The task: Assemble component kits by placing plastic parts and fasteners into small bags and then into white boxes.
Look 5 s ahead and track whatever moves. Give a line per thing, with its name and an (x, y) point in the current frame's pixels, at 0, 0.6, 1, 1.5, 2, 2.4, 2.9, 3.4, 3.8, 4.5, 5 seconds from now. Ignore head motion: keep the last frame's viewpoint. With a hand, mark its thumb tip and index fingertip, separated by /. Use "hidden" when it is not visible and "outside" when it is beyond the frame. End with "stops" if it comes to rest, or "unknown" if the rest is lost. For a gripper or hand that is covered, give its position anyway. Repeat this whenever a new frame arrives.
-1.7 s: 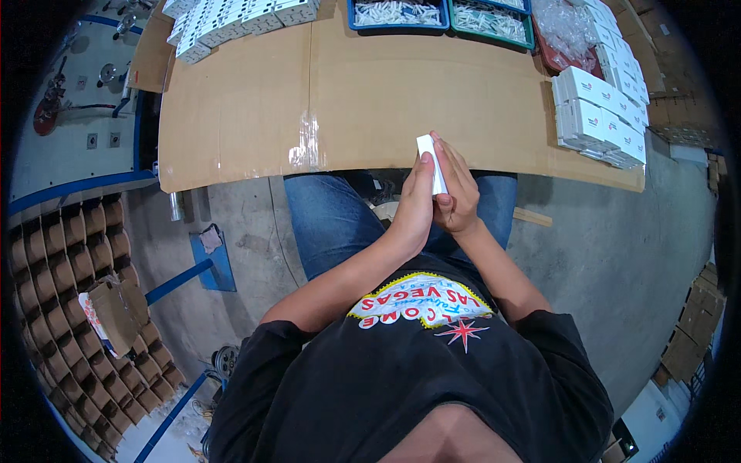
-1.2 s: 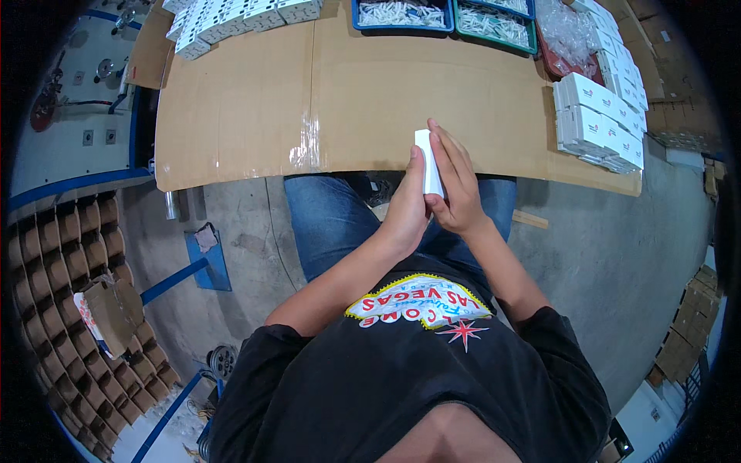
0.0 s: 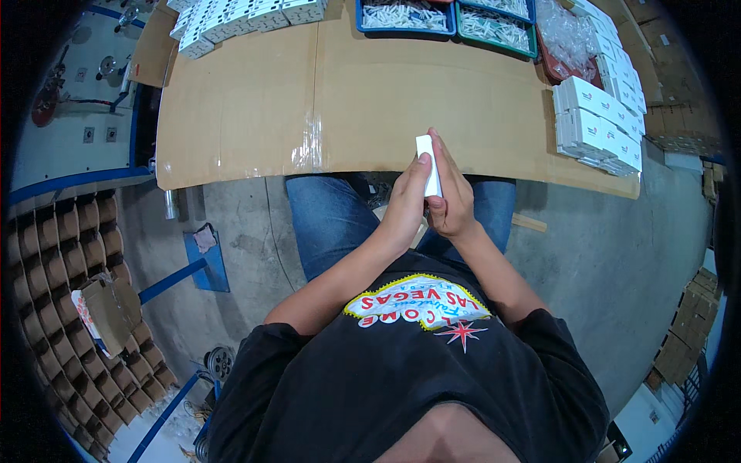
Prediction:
white square box base with inner fittings: (427, 166) (424, 165) (410, 164) (416, 161) (414, 163) (412, 163) (418, 163) (419, 165) (419, 166) (410, 180) (406, 171)
white square lid: (435, 164) (432, 164) (417, 163) (426, 162) (421, 163) (419, 162) (425, 161) (427, 162) (427, 164) (418, 173) (416, 172)
left hand: (422, 156)/(443, 165) (418, 156)/(438, 164) (406, 155)/(424, 154) (383, 142)/(422, 150) (405, 151)/(433, 161) (403, 154)/(430, 163) (410, 156)/(428, 157) (418, 160)/(429, 152) (421, 170)/(418, 139) (376, 144)/(423, 150) (392, 150)/(425, 153)
right hand: (431, 194)/(436, 139) (435, 191)/(434, 142) (427, 187)/(423, 141) (418, 176)/(420, 135) (417, 181)/(422, 143) (418, 180)/(421, 144) (414, 185)/(421, 136) (423, 191)/(426, 136) (435, 196)/(430, 133) (406, 215)/(415, 152) (402, 204)/(409, 146)

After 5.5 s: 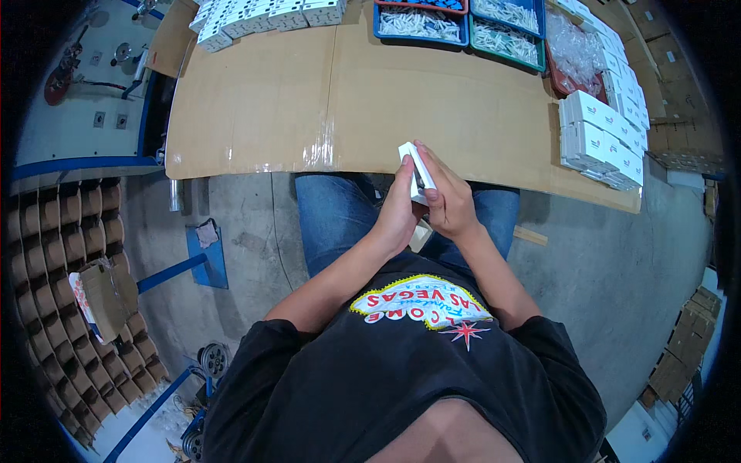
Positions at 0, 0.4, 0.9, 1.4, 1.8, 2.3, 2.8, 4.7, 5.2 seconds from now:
white square box base with inner fittings: (412, 174) (418, 173) (418, 176) (418, 178) (415, 175) (413, 166) (422, 172) (387, 172) (391, 177)
white square lid: (423, 169) (426, 169) (427, 174) (427, 179) (424, 174) (423, 165) (432, 167) (395, 168) (401, 174)
left hand: (402, 155)/(430, 161) (396, 148)/(432, 152) (411, 160)/(417, 144) (408, 154)/(433, 162) (405, 158)/(431, 163) (408, 158)/(429, 158) (436, 184)/(406, 129) (384, 165)/(406, 168) (379, 163)/(405, 163)
right hand: (420, 189)/(423, 148) (459, 160)/(432, 135) (442, 160)/(432, 139) (412, 195)/(417, 148) (418, 189)/(425, 148) (424, 187)/(424, 143) (443, 205)/(435, 154) (408, 188)/(404, 161) (413, 186)/(407, 160)

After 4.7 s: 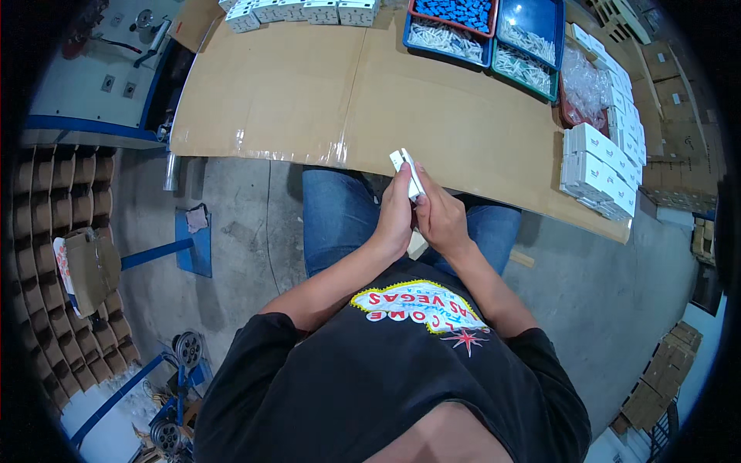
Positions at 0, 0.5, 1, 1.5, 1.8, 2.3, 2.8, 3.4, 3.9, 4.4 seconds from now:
white square box base with inner fittings: (404, 175) (407, 181) (408, 188) (417, 201) (430, 196) (426, 194) (411, 208) (444, 133) stops
white square lid: (412, 172) (419, 179) (421, 186) (435, 199) (441, 199) (429, 192) (412, 205) (450, 129) stops
left hand: (402, 168)/(421, 174) (398, 165)/(421, 169) (404, 175)/(416, 155) (407, 190)/(429, 185) (420, 183)/(428, 177) (421, 192)/(420, 177) (411, 192)/(414, 180) (427, 165)/(423, 117) (430, 162)/(427, 114) (431, 160)/(430, 115)
right hand: (423, 193)/(423, 167) (429, 192)/(426, 165) (411, 218)/(422, 179) (413, 228)/(440, 173) (419, 222)/(449, 170) (417, 223)/(440, 165) (410, 230)/(419, 181) (435, 143)/(464, 120) (429, 143)/(462, 124) (431, 144)/(461, 125)

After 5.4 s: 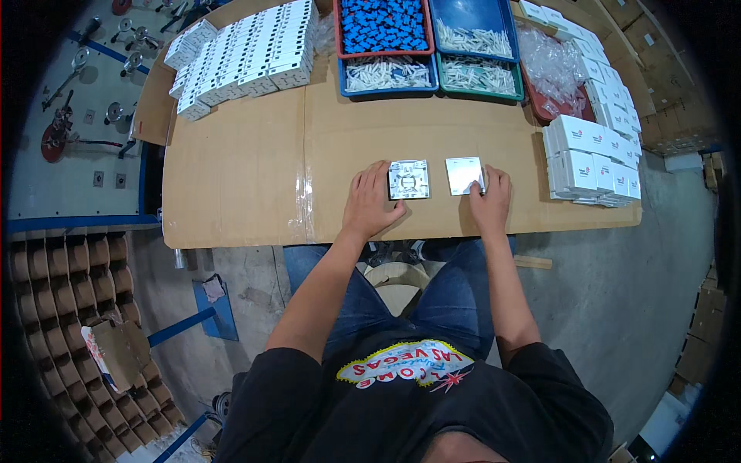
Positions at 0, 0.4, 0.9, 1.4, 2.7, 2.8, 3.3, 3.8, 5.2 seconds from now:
small clear plastic bag: hidden hidden hidden hidden (527, 86) (504, 126) (425, 232) (422, 232) (413, 230)
left hand: (400, 202)/(389, 162) (401, 199)/(389, 159) (399, 205)/(384, 163) (402, 205)/(386, 164) (405, 200)/(385, 162) (402, 194)/(383, 162) (411, 224)/(418, 231) (390, 223)/(387, 223) (413, 241)/(410, 236)
right hand: (475, 181)/(482, 169) (466, 191)/(480, 173) (535, 109)/(538, 102) (579, 61)/(576, 59) (543, 82)/(539, 70) (513, 126)/(508, 109) (439, 232)/(440, 210) (426, 231)/(423, 230) (416, 228)/(418, 234)

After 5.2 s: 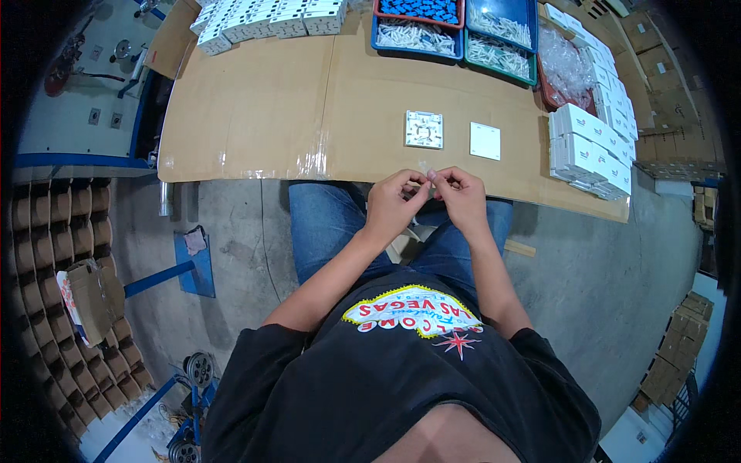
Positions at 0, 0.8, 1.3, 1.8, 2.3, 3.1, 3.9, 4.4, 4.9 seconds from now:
small clear plastic bag: (427, 176) (423, 177) (431, 171) (424, 175) (404, 170) (413, 162) (419, 173) (417, 180) (387, 159)
left hand: (427, 186)/(423, 182) (425, 182)/(425, 181) (426, 185)/(422, 183) (418, 172)/(425, 173) (402, 162)/(406, 168) (393, 157)/(406, 153) (409, 174)/(404, 138) (420, 187)/(422, 167) (397, 159)/(393, 145)
right hand: (431, 174)/(430, 181) (432, 176)/(432, 178) (439, 179)/(439, 172) (436, 179)/(435, 163) (422, 178)/(426, 175) (426, 168)/(421, 160) (426, 177)/(426, 166) (425, 181)/(426, 175) (445, 158)/(440, 152)

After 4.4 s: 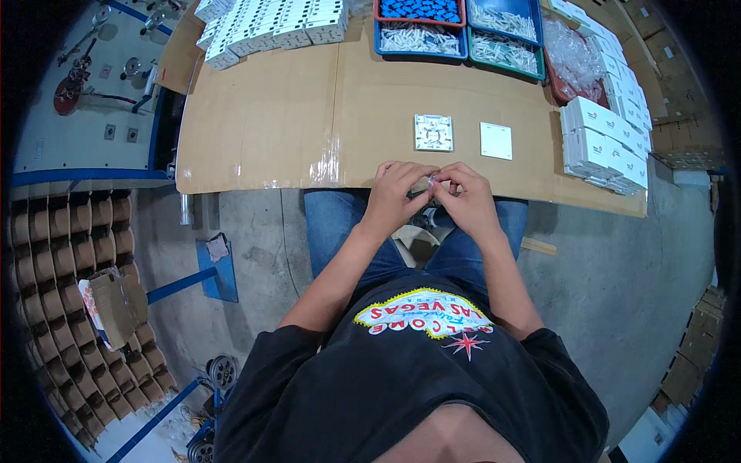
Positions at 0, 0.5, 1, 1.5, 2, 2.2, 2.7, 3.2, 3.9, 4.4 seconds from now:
small clear plastic bag: (427, 184) (397, 164) (398, 136) (405, 139) (405, 141) (407, 135) (410, 138) (411, 136) (404, 137) (404, 136)
small white plastic part: hidden hidden hidden hidden (519, 64) (462, 92) (415, 131) hidden hidden hidden
left hand: (430, 191)/(431, 172) (407, 164)/(403, 150) (405, 133)/(394, 124) (416, 142)/(400, 129) (416, 146)/(400, 132) (419, 140)/(403, 127) (423, 145)/(407, 128) (415, 143)/(407, 127) (409, 143)/(403, 130) (411, 143)/(400, 129)
right hand: (435, 185)/(436, 179) (454, 161)/(449, 155) (501, 101)/(499, 100) (519, 63)/(517, 64) (506, 60)/(509, 61) (463, 94)/(460, 92) (419, 131)/(420, 127) (416, 127)/(415, 128) (402, 129)/(403, 138) (409, 117)/(407, 126)

